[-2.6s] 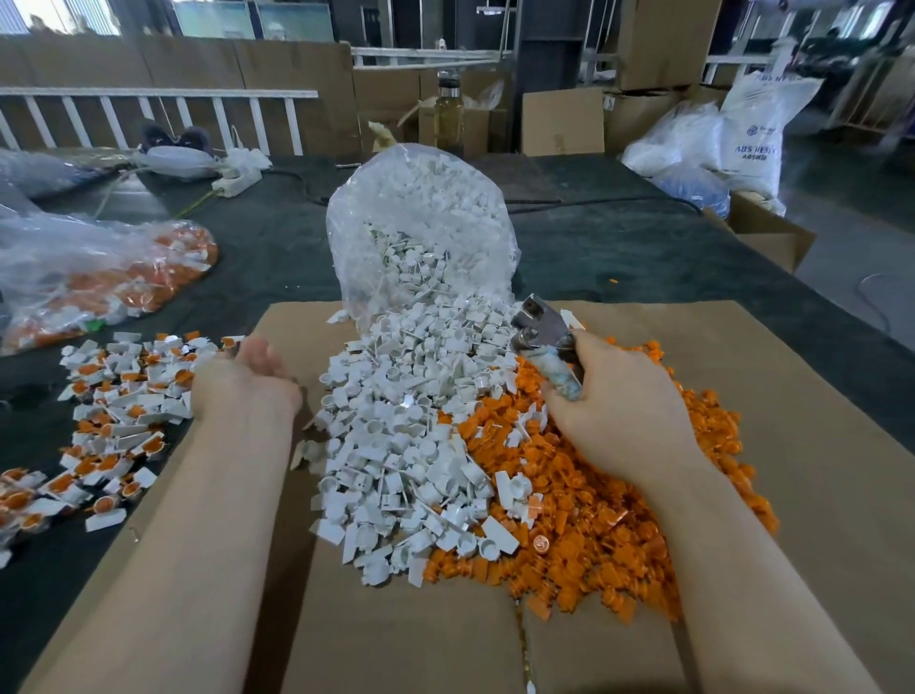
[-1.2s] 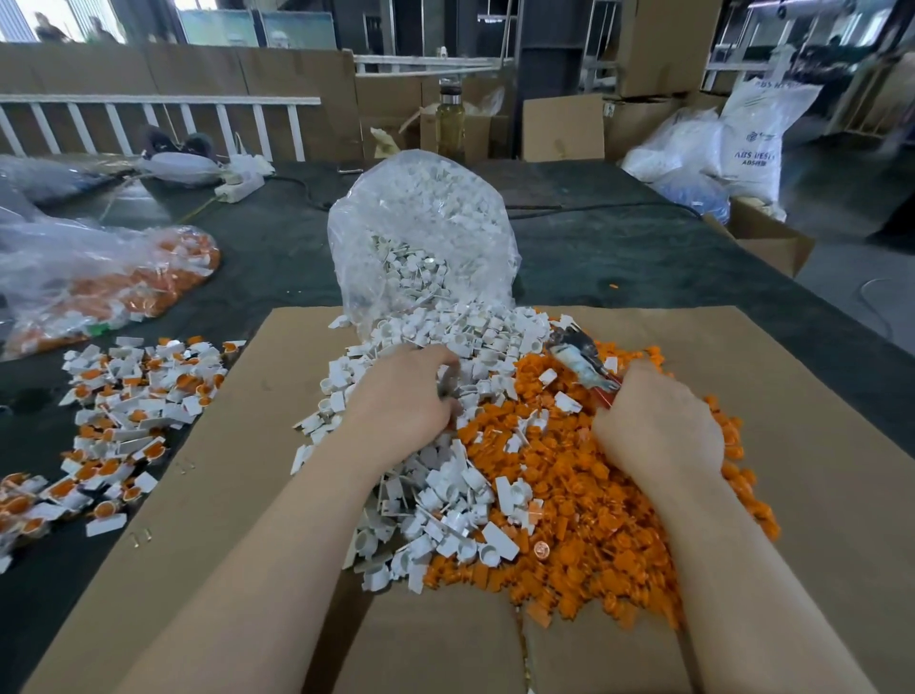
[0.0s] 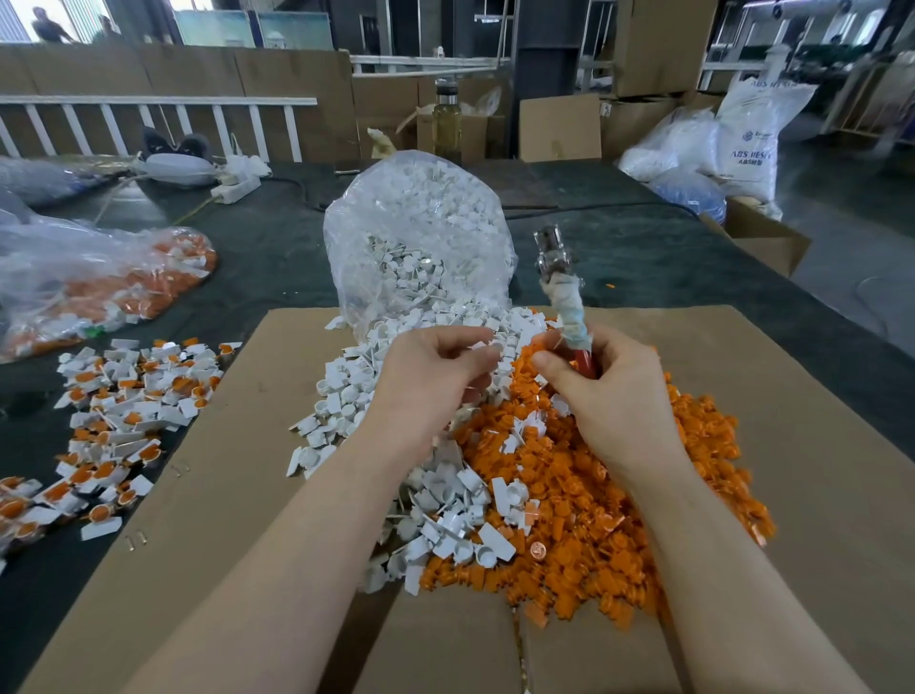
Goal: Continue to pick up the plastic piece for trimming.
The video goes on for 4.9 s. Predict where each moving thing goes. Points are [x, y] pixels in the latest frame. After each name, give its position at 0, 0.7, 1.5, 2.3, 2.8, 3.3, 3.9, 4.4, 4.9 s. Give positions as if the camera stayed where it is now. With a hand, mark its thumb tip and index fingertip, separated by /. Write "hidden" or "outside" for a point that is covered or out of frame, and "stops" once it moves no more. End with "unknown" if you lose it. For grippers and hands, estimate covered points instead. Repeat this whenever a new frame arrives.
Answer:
pliers with taped red handles: [566, 303] [554, 306] [559, 305] [555, 303] [550, 317] [527, 353] [521, 356] [562, 350] [574, 367]
white plastic piece: [486, 346] [514, 339] [502, 338] [510, 342] [487, 329] [468, 315] [463, 316] [251, 359] hidden
orange plastic insert: [538, 345] [531, 342] [515, 343] [522, 344] [503, 329] [481, 315] [475, 315] [243, 358] hidden
left hand: [496, 346]/[495, 335] [520, 347]/[516, 340] [511, 340]/[502, 341] [519, 340]/[513, 341] [496, 332]/[490, 328] [483, 323]/[474, 317] [470, 324]/[469, 319] [251, 367]/[268, 343] [383, 310]/[382, 309]
right hand: [534, 349]/[540, 341] [531, 342]/[546, 332] [531, 366]/[526, 352] [526, 339]/[537, 343] [526, 367]/[532, 367] [518, 408]/[520, 395] [532, 406]/[516, 409] [570, 381]/[585, 379] [588, 395]/[610, 396]

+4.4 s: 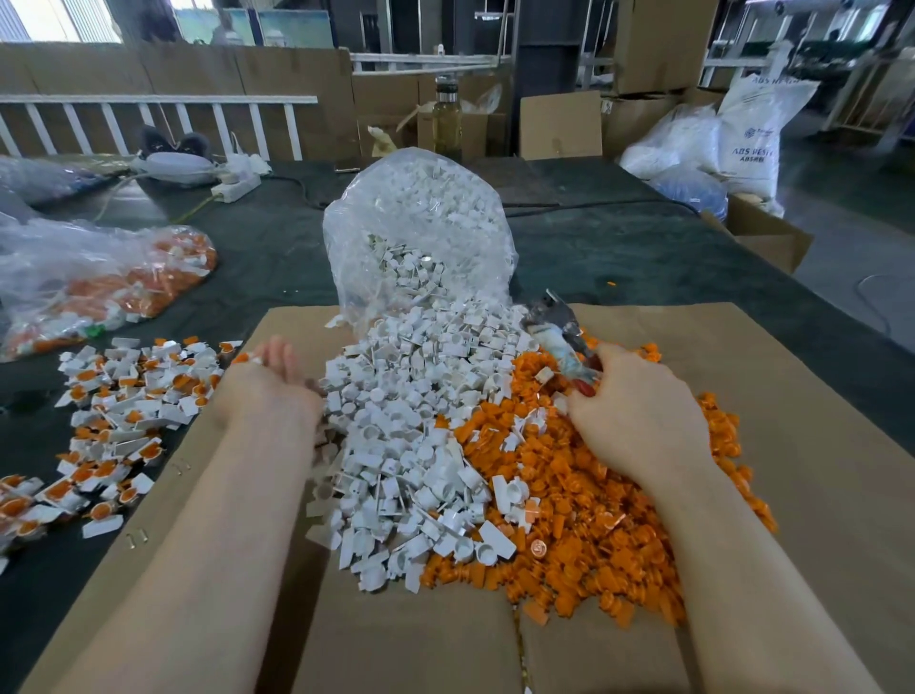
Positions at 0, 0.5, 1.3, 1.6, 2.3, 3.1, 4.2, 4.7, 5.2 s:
pliers with taped red handles: [563, 348] [575, 365] [573, 359] [572, 335] [546, 311] [550, 309] [547, 308] [549, 316] [533, 349]
white plastic piece: hidden hidden hidden hidden [482, 350] [512, 344] [507, 339] [490, 330] [472, 318]
orange plastic insert: hidden hidden hidden hidden [531, 344] [528, 344] [519, 342] [506, 332] [486, 318]
left hand: [251, 366]/[268, 342] [383, 308]/[383, 307] [485, 382]/[481, 373] [481, 364]/[479, 349] [508, 354]/[480, 347] [517, 350]/[517, 345] [517, 341]/[509, 340] [498, 334]/[492, 330] [481, 322]/[478, 318]
right hand: [571, 379]/[587, 377] [589, 393]/[612, 394] [569, 382]/[602, 382] [558, 364]/[577, 355] [524, 353]/[535, 337] [523, 347]/[539, 332] [524, 339]/[532, 345] [527, 353]/[529, 357] [522, 402]/[520, 387]

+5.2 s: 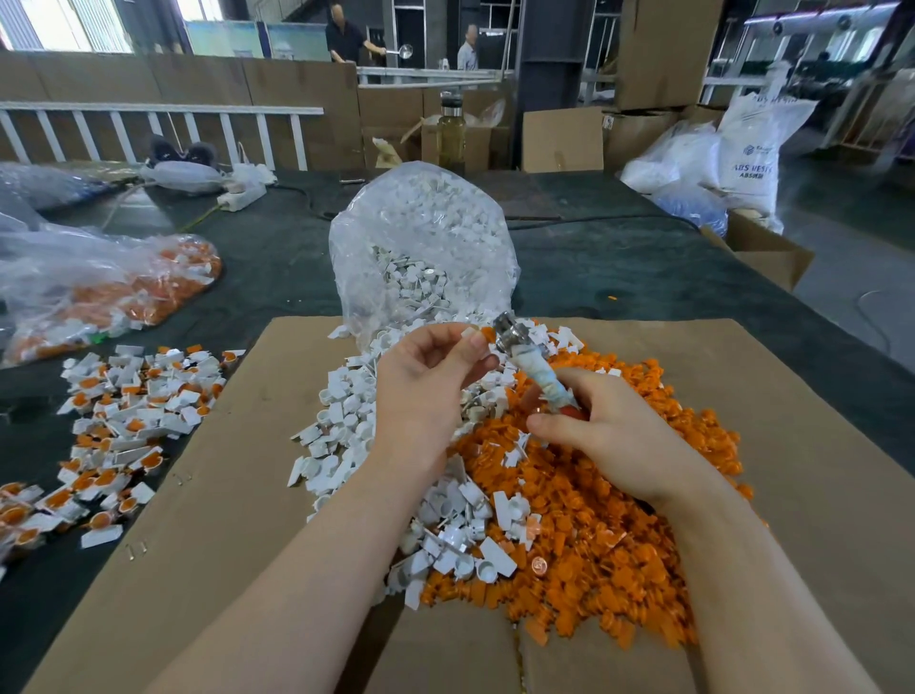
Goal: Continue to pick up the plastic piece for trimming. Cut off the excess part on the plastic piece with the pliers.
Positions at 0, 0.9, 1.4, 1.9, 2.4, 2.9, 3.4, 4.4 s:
pliers with taped red handles: [533, 365] [522, 370] [575, 355] [591, 373] [583, 377] [569, 328] [579, 315] [561, 323]
white plastic piece: hidden hidden hidden hidden hidden [486, 364] [510, 362] [522, 353]
orange plastic insert: hidden hidden hidden hidden hidden [548, 371] [533, 359] [536, 352]
right hand: [522, 418]/[520, 403] [526, 420]/[518, 423] [581, 387]/[595, 396] [601, 411]/[620, 416] [592, 411]/[618, 396] [544, 369]/[552, 364] [533, 362]/[541, 349] [531, 357]/[544, 360]

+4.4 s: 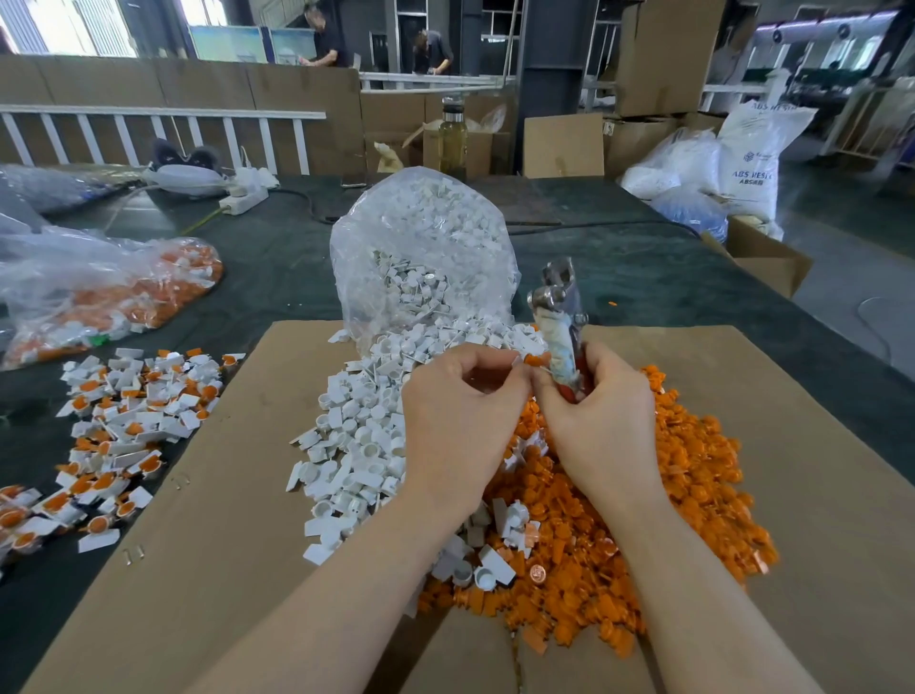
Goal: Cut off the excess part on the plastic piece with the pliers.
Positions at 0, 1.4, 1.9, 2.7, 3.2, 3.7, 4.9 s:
pliers with taped red handles: [559, 331] [534, 379] [547, 368] [516, 361] [534, 356] [568, 383] [542, 332]
white plastic piece: [520, 361] [481, 341] [351, 337] hidden hidden hidden hidden
orange plastic insert: [535, 359] [492, 341] [341, 331] hidden hidden hidden hidden
left hand: [527, 360]/[528, 353] [487, 344]/[490, 340] [355, 333]/[359, 331] [559, 405]/[552, 379] [494, 375]/[473, 354] [446, 415]/[437, 384] [449, 414]/[459, 404]
right hand: [530, 364]/[543, 367] [531, 432]/[516, 425] [545, 412]/[551, 408] [524, 424]/[524, 387] [564, 396]/[565, 369] [592, 419]/[608, 404] [546, 378]/[543, 369]

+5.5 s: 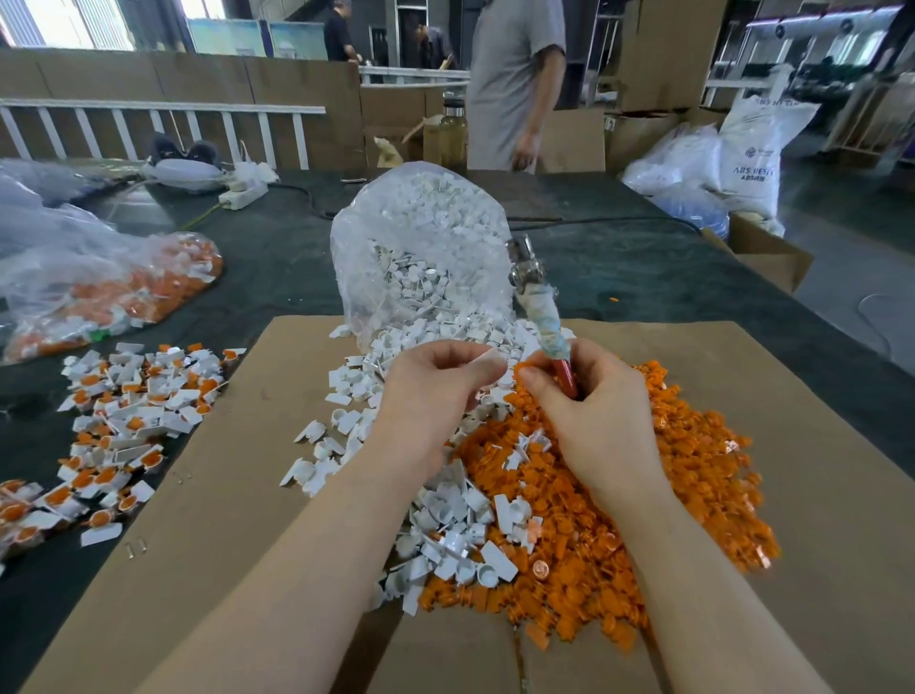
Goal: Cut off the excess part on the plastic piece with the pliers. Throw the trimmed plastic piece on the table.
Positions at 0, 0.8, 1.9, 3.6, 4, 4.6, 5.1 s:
pliers with taped red handles: [540, 309] [559, 304] [540, 319] [560, 341] [586, 368] [564, 379] [564, 323]
white plastic piece: [490, 356] [522, 352] [491, 345] [308, 330] [285, 344] [249, 367] [249, 367]
orange plastic insert: [520, 371] [537, 350] [505, 344] [299, 326] [277, 339] [240, 359] [240, 359]
left hand: [506, 359]/[497, 358] [530, 362]/[526, 364] [499, 345]/[491, 352] [311, 327]/[319, 323] [231, 381]/[235, 361] [451, 412]/[461, 413] [505, 363]/[523, 358]
right hand: [520, 367]/[527, 359] [536, 349]/[547, 348] [524, 387]/[525, 368] [564, 377]/[570, 394] [602, 406]/[619, 408] [578, 403]/[595, 402] [542, 377]/[548, 372]

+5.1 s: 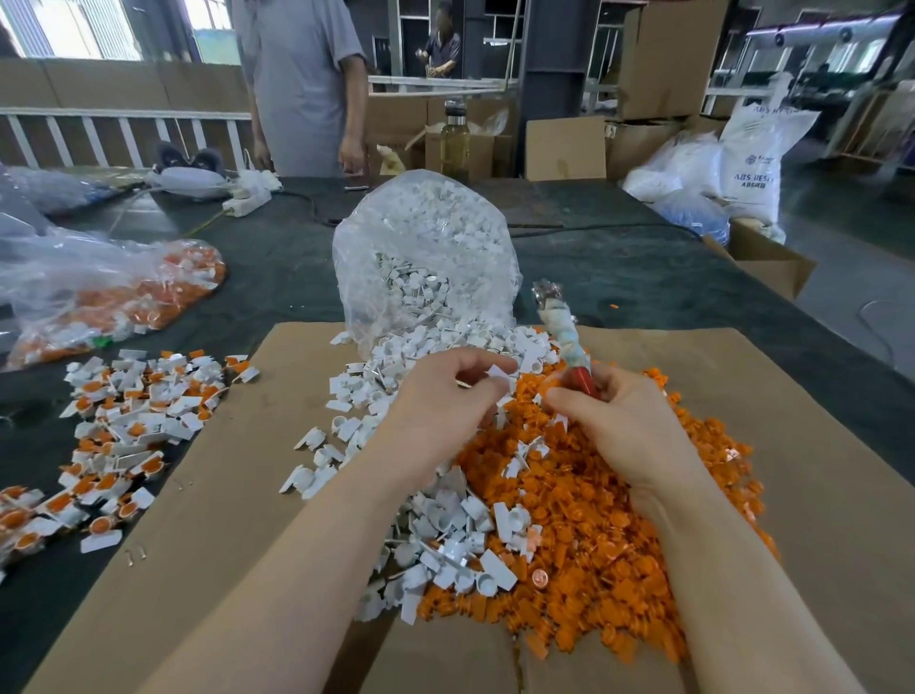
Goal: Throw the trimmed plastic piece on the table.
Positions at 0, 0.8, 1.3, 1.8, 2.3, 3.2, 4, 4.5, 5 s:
pliers with taped red handles: [562, 332] [552, 320] [574, 312] [575, 310] [551, 318] [525, 368] [516, 371] [589, 373] [578, 388]
white plastic piece: [497, 373] [505, 383] [510, 371] [525, 367] [522, 371] [463, 335] [417, 327] hidden hidden
orange plastic insert: hidden [522, 380] [536, 374] [538, 370] [533, 375] [478, 335] [411, 322] hidden hidden
left hand: [503, 372]/[521, 367] [532, 378]/[534, 382] [520, 371]/[518, 368] [529, 365]/[531, 358] [527, 372]/[531, 362] [474, 337]/[471, 332] [414, 331]/[414, 330] unknown
right hand: [540, 386]/[547, 381] [524, 377]/[530, 376] [538, 372]/[543, 360] [545, 365]/[564, 340] [537, 377]/[544, 346] [526, 445]/[520, 418] [522, 412]/[519, 412] [602, 403]/[607, 397] [588, 410]/[612, 421]

